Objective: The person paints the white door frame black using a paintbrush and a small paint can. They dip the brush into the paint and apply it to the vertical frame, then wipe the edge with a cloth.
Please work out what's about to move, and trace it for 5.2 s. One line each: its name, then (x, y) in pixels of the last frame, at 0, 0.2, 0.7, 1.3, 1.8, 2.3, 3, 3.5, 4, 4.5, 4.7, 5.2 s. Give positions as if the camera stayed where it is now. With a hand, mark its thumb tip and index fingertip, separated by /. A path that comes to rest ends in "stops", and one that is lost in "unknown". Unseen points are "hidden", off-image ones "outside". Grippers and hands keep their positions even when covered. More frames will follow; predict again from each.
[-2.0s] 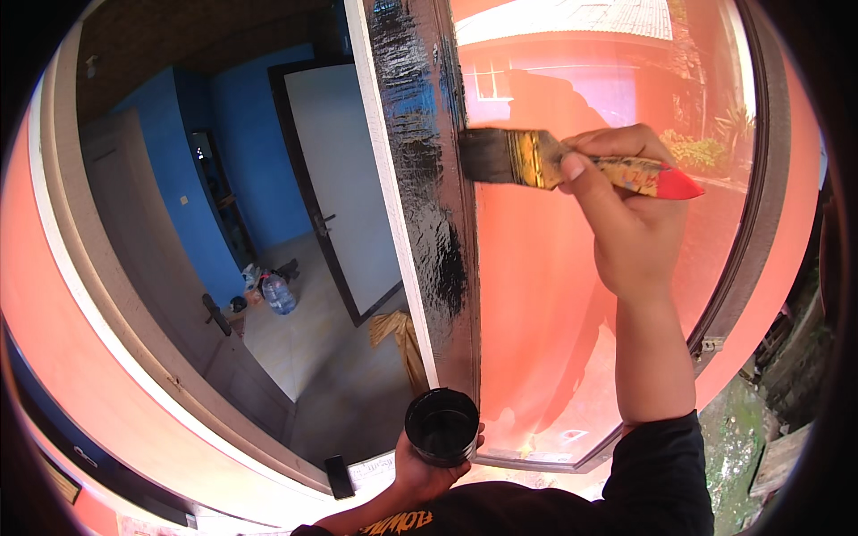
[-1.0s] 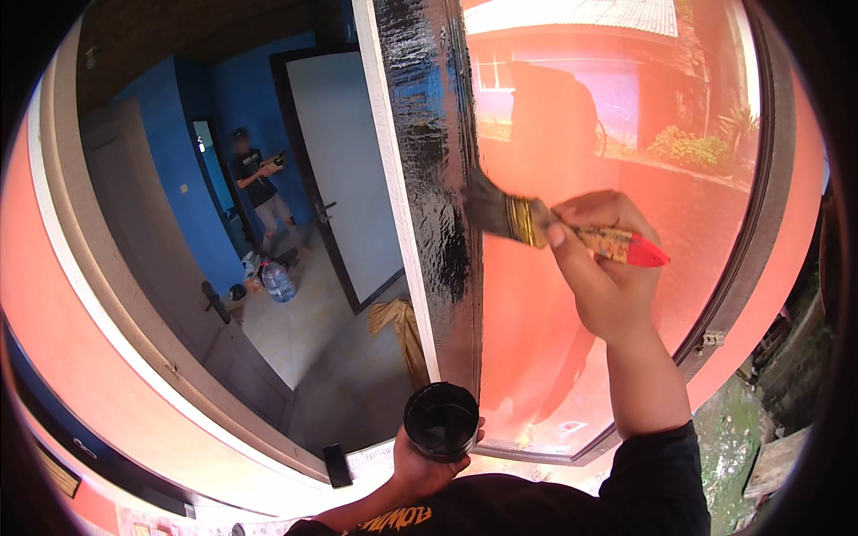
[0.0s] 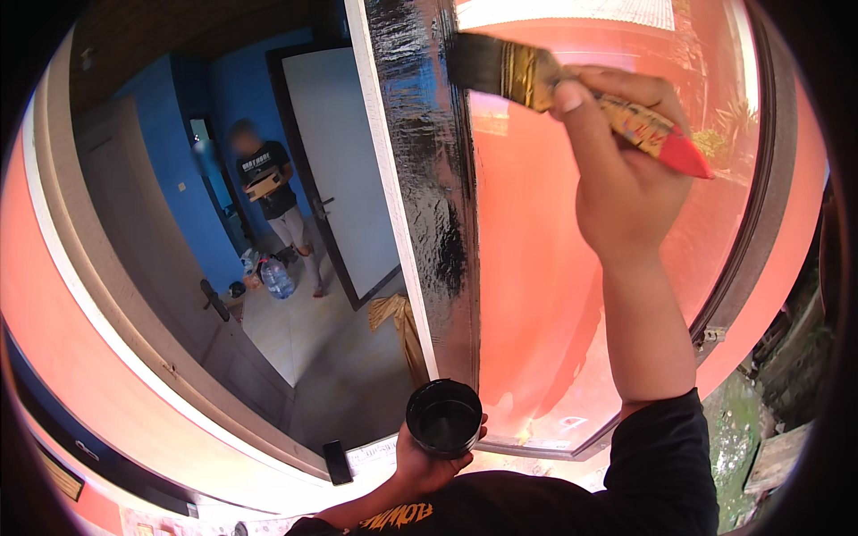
paintbrush with red-tipped handle: (570, 94) (554, 177) (552, 207) outside (558, 243) (562, 115) (547, 214) (528, 147) (507, 112) (491, 106) (494, 157) (480, 227)
left hand: (414, 409)/(466, 401) (414, 410)/(467, 402) (414, 408)/(467, 400) (409, 403)/(463, 399) (408, 401)/(465, 396) (407, 401)/(463, 400) (405, 403)/(462, 400) (399, 397)/(453, 398) (396, 395)/(439, 399) stops
right hand: (570, 88)/(580, 86) (550, 177)/(563, 170) (542, 200)/(554, 200) outside (547, 240)/(564, 235) (547, 115)/(565, 113) (533, 215)/(555, 207) (507, 131)/(517, 126) (481, 102)/(495, 107) (467, 94)/(489, 95) (482, 145)/(488, 147) (476, 212)/(473, 210)

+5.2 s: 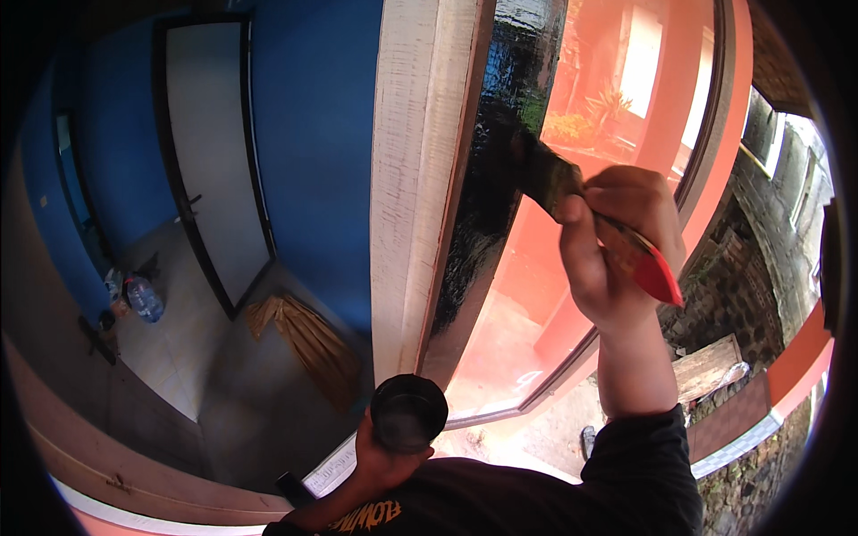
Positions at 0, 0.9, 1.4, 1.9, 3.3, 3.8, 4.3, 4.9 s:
paintbrush with red-tipped handle: (587, 212) (582, 260) (551, 300) (606, 242) (574, 260) (613, 45) (618, 110) (581, 297)
left hand: (367, 406)/(412, 398) (365, 410)/(410, 402) (367, 408)/(415, 401) (367, 415)/(424, 398) (371, 426)/(423, 401) (375, 420)/(431, 395) (371, 425)/(425, 401) (376, 420)/(426, 396)
right hand: (569, 197)/(592, 197) (564, 248)/(581, 248) (528, 297)/(555, 299) (601, 242)/(621, 236) (560, 257)/(579, 254) (605, 35)/(613, 31) (606, 99)/(626, 98) (570, 298)/(588, 292)

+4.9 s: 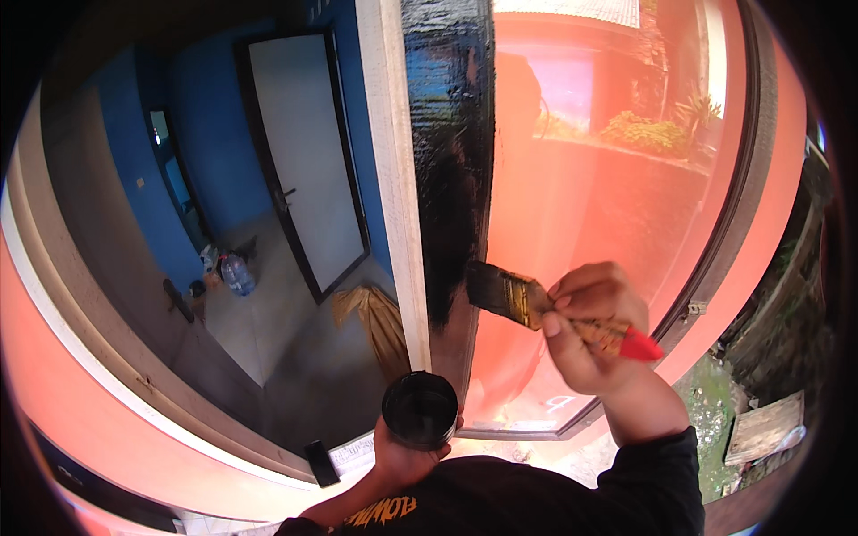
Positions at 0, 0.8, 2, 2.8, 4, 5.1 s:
paintbrush with red-tipped handle: (552, 311) (418, 381) (455, 374) (456, 347) (549, 172) (474, 359)
small can of black paint: (420, 409) (424, 393) (448, 375) (451, 386) (431, 381) (406, 386)
left hand: (383, 401)/(438, 392) (375, 383)/(423, 367) (399, 372)/(445, 366) (405, 376)/(448, 375) (393, 375)/(438, 372) (370, 378)/(423, 380)
right hand: (541, 310)/(559, 306) (426, 394)/(417, 379) (460, 387)/(454, 378) (447, 350)/(454, 339) (525, 169)/(539, 151) (459, 359)/(472, 361)

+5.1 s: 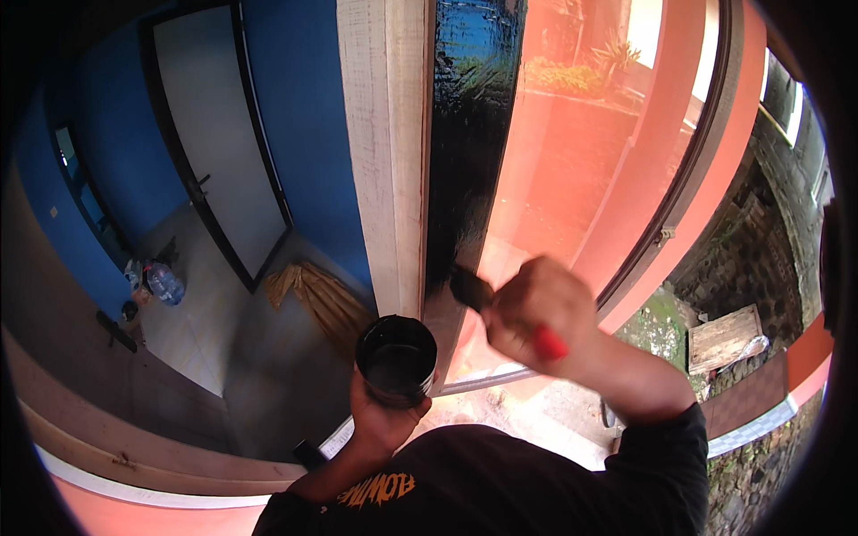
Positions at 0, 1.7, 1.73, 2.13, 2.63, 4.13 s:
paintbrush with red-tipped handle: (503, 315) (593, 51) (574, 90) (574, 55) (553, 204) (493, 294)
small can of black paint: (395, 360) (392, 378) (391, 378) (390, 366) (394, 359) (389, 369)
left hand: (355, 362)/(410, 349) (346, 384)/(401, 357) (345, 383)/(401, 357) (347, 368)/(402, 348) (354, 358)/(406, 342) (349, 368)/(407, 352)
right hand: (483, 319)/(505, 318) (550, 54)/(580, 53) (533, 99)/(561, 96) (540, 58)/(565, 64) (532, 164)/(573, 179) (503, 303)/(504, 299)

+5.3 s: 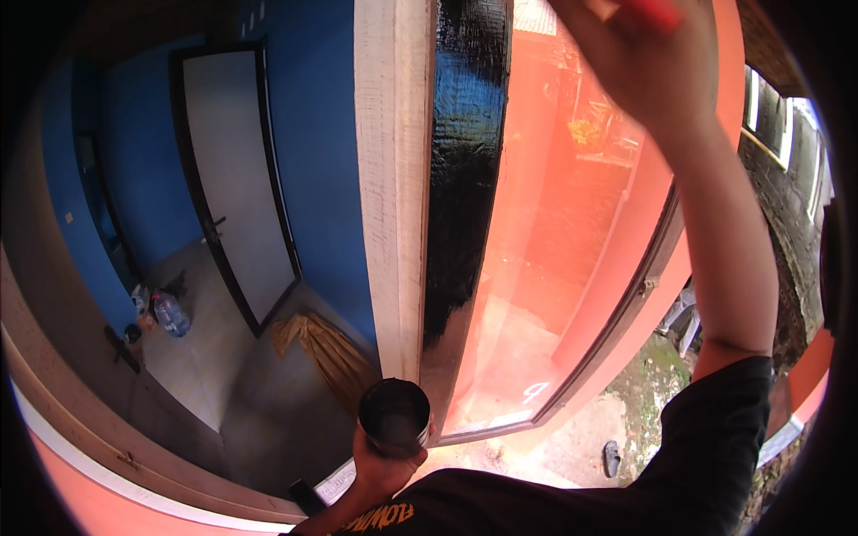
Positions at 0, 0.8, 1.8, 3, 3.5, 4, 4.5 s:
paintbrush with red-tipped handle: (619, 7) (631, 1) (497, 265) (570, 417) (542, 438) (540, 437) (557, 419)
small can of black paint: (394, 417) (392, 419) (387, 422) (464, 460) (471, 484) (478, 488) (511, 459)
left hand: (357, 415)/(409, 405) (355, 414)/(407, 402) (354, 416)/(404, 407) (435, 472)/(477, 436) (447, 500)/(481, 458) (452, 510)/(481, 464) (483, 488)/(497, 454)
right hand: (542, 15)/(550, 12) outside (501, 288)/(508, 292) (566, 422)/(573, 414) (542, 440)/(547, 431) (541, 441)/(544, 432) (559, 421)/(561, 414)

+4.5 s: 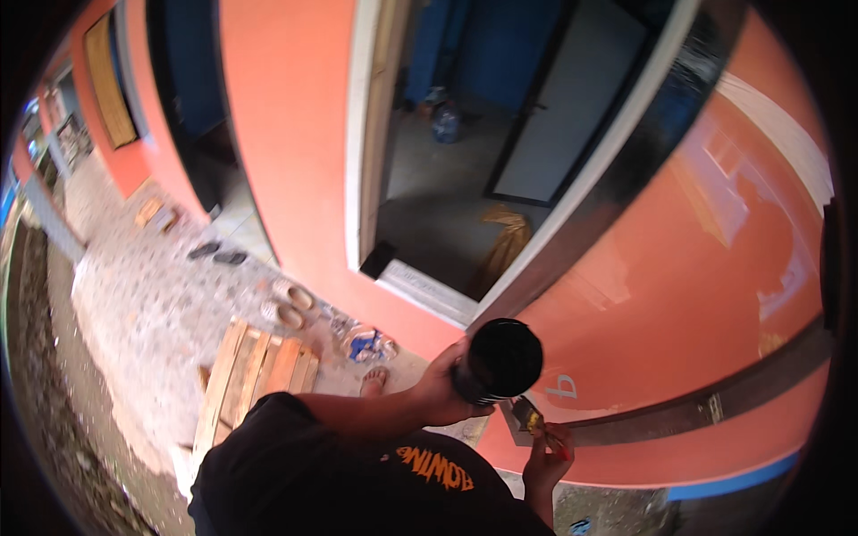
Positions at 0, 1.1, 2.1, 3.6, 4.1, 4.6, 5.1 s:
paintbrush with red-tipped handle: (539, 427) (484, 348) (372, 346) (373, 330) (442, 316) (462, 281) (477, 253)
small can of black paint: (499, 362) (472, 389) (364, 363) (345, 348) (418, 329) (437, 293) (447, 257)
blue and tan striped cloth: (365, 344) (365, 344) (365, 344) (441, 364) (568, 409) (654, 255) (664, 178)
left hand: (464, 338)/(499, 350) (430, 364)/(468, 369) (341, 335)/(385, 349) (362, 335)/(380, 342) (417, 343)/(446, 319) (433, 267)/(465, 289) (456, 284)/(480, 262)
right hand: (537, 431)/(546, 429) (507, 362)/(505, 351) (413, 358)/(407, 357) (430, 390)/(432, 387) (612, 399)/(615, 388) (737, 258)/(737, 241) (764, 195)/(753, 171)

